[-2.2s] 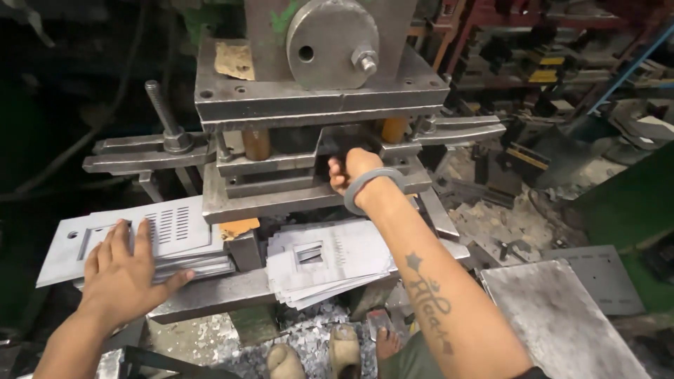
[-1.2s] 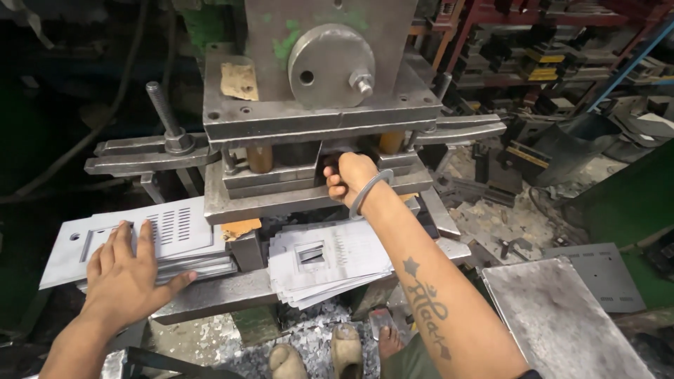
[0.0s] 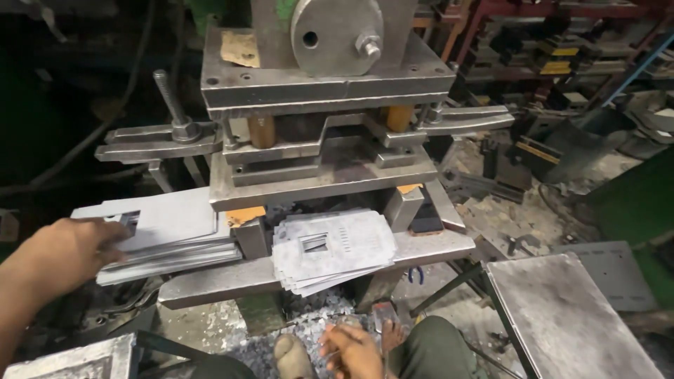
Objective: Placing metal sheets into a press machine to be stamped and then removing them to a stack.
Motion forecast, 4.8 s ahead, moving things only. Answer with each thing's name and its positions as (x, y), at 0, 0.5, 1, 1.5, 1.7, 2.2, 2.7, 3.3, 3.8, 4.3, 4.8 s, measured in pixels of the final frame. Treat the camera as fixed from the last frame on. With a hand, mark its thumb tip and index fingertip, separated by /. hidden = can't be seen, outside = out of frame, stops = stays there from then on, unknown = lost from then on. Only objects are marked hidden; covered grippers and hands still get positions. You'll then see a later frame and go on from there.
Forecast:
slotted metal sheet: (142, 223) (157, 287) (326, 186) (343, 136) (340, 135) (344, 133) (337, 141) (334, 230) (330, 238) stops
slotted metal sheet: hidden (134, 227) (134, 227) (134, 227) (134, 227) (134, 227) (134, 227) (134, 227) (143, 220) (119, 256) (264, 286)
left hand: (114, 260)/(121, 238) (149, 355)/(139, 332) (205, 258)/(165, 199) (191, 269)/(140, 215) (191, 267)/(139, 214) (193, 272)/(139, 215) (190, 266)/(139, 213) (154, 267)/(132, 223) (119, 262)/(125, 235) (126, 284)/(122, 257) (237, 343)/(249, 301)
right hand: (331, 328)/(324, 340) (290, 369)/(279, 365) (350, 197)/(344, 191) (344, 156)/(332, 152) (343, 144)/(333, 148) (338, 155)/(327, 150) (342, 155)/(328, 149) (361, 257)/(354, 257) (349, 304)/(338, 319) (315, 341)/(307, 350) (297, 300)/(297, 292)

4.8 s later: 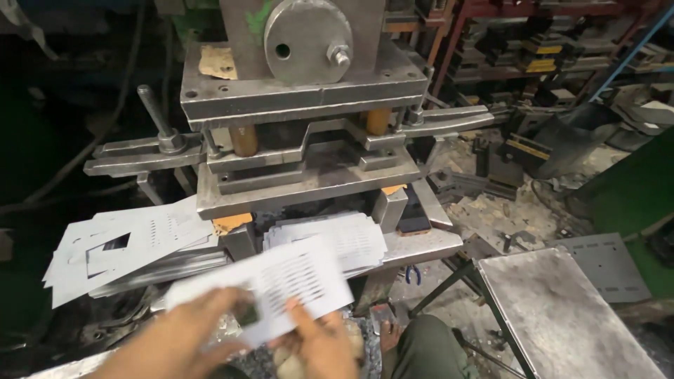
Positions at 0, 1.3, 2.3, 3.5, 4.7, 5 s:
slotted metal sheet: (261, 293) (312, 161) (335, 141) (327, 245) stops
slotted metal sheet: (132, 244) (132, 244) (132, 244) (142, 231) (333, 137) (331, 136)
left hand: (235, 351)/(247, 308) (177, 274)/(136, 228) (181, 275)/(137, 229) (82, 274)/(105, 225) (206, 269)/(166, 218) (207, 270)/(165, 221)
right hand: (295, 307)/(295, 298) (332, 160)/(329, 161) (324, 158)/(319, 161) (338, 283)/(332, 303) (334, 163)/(322, 159) (334, 147)/(325, 151)

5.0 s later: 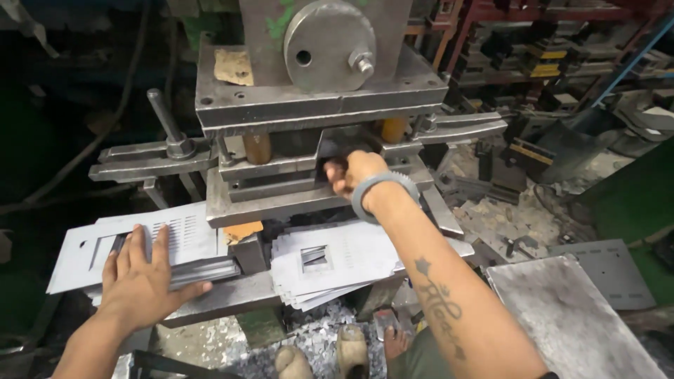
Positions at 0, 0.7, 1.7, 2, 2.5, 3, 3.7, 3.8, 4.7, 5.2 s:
slotted metal sheet: (343, 146) (343, 148) (339, 265) stops
slotted metal sheet: (135, 243) (135, 243) (120, 248) (87, 224) (126, 242) (108, 262) (265, 271) (300, 225) (340, 144) (343, 144)
left hand: (208, 280)/(162, 229) (206, 279)/(160, 229) (104, 280)/(132, 238) (55, 254)/(59, 235) (134, 272)/(125, 272) (102, 311)/(116, 284) (253, 331)/(266, 302) (237, 300)/(231, 254) (191, 254)/(161, 234) (194, 255)/(162, 233)
right hand: (342, 154)/(332, 158) (339, 168)/(329, 158) (359, 281)/(349, 298) (346, 304)/(339, 318) (329, 317)/(321, 333) (330, 331)/(322, 345) (310, 283)/(299, 293) (342, 250)/(335, 239) (337, 162)/(328, 166) (341, 171)/(332, 160)

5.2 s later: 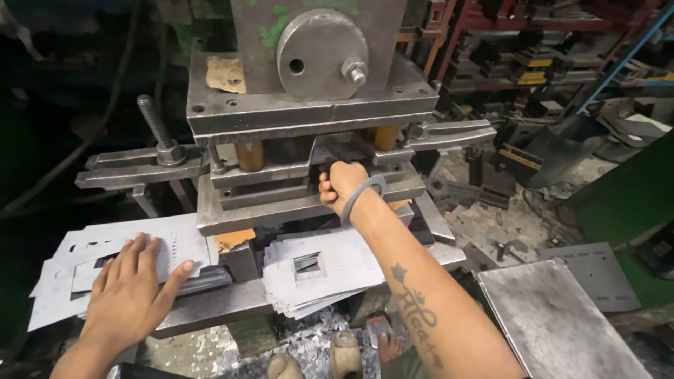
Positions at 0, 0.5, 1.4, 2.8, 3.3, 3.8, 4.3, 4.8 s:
slotted metal sheet: (337, 152) (333, 158) (326, 264) stops
slotted metal sheet: (124, 263) (124, 263) (118, 258) (311, 198) (324, 178) (333, 153) stops
left hand: (186, 265)/(153, 243) (193, 274)/(148, 243) (132, 300)/(162, 256) (163, 279)/(144, 245) (165, 264)/(139, 244) stops
right hand: (335, 178)/(325, 168) (336, 174)/(329, 166) (335, 304)/(325, 323) (381, 191)/(368, 189) (363, 203)/(352, 202) (327, 170)/(318, 168) (328, 176)/(314, 170) (325, 169)/(317, 171)

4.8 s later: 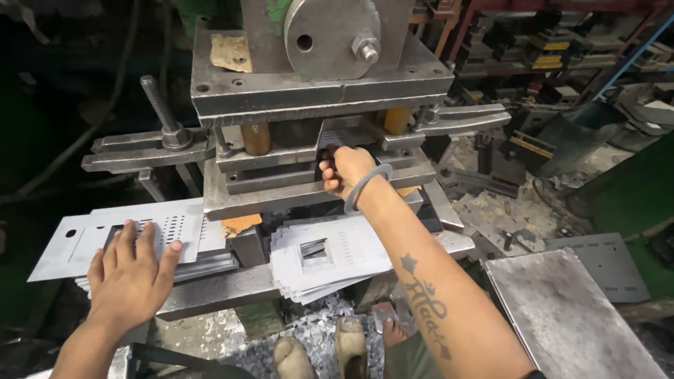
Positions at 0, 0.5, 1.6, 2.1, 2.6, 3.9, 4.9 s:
slotted metal sheet: (341, 137) (339, 145) (334, 228) (331, 252) stops
slotted metal sheet: (119, 242) (119, 242) (119, 250) (265, 244) (333, 186) (343, 136) (340, 143)
left hand: (173, 248)/(146, 228) (172, 247)/(146, 228) (146, 287)/(140, 236) (257, 295)/(239, 233) (220, 223)/(177, 192) (192, 240)/(156, 221) (189, 242)/(152, 223)
right hand: (333, 154)/(325, 156) (336, 153)/(324, 158) (361, 259)/(362, 271) (261, 342)/(278, 256) (338, 192)/(326, 188) (339, 161)/(327, 156) (335, 154)/(328, 152)

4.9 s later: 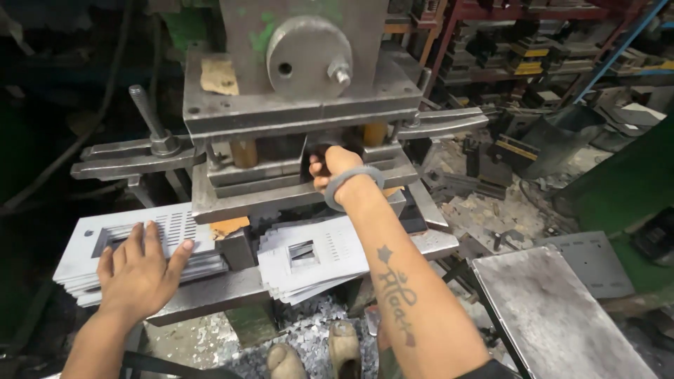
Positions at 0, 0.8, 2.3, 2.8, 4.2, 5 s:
slotted metal sheet: (329, 145) (321, 248) (321, 248) (321, 248) hidden hidden
slotted metal sheet: (135, 238) (136, 233) (330, 142) (332, 142) (319, 249) (325, 252)
slotted metal sheet: hidden hidden (138, 239) (138, 239) (141, 237) (179, 313)
left hand: (184, 245)/(147, 228) (94, 278)/(107, 250) (189, 287)/(133, 235) (193, 287)/(135, 236) (119, 274)/(124, 253) (210, 376)/(185, 350)
right hand: (324, 156)/(317, 154) (361, 296)/(352, 311) (319, 167)/(307, 165) (329, 164)/(323, 161) (347, 270)/(334, 283) (281, 317)/(274, 339)

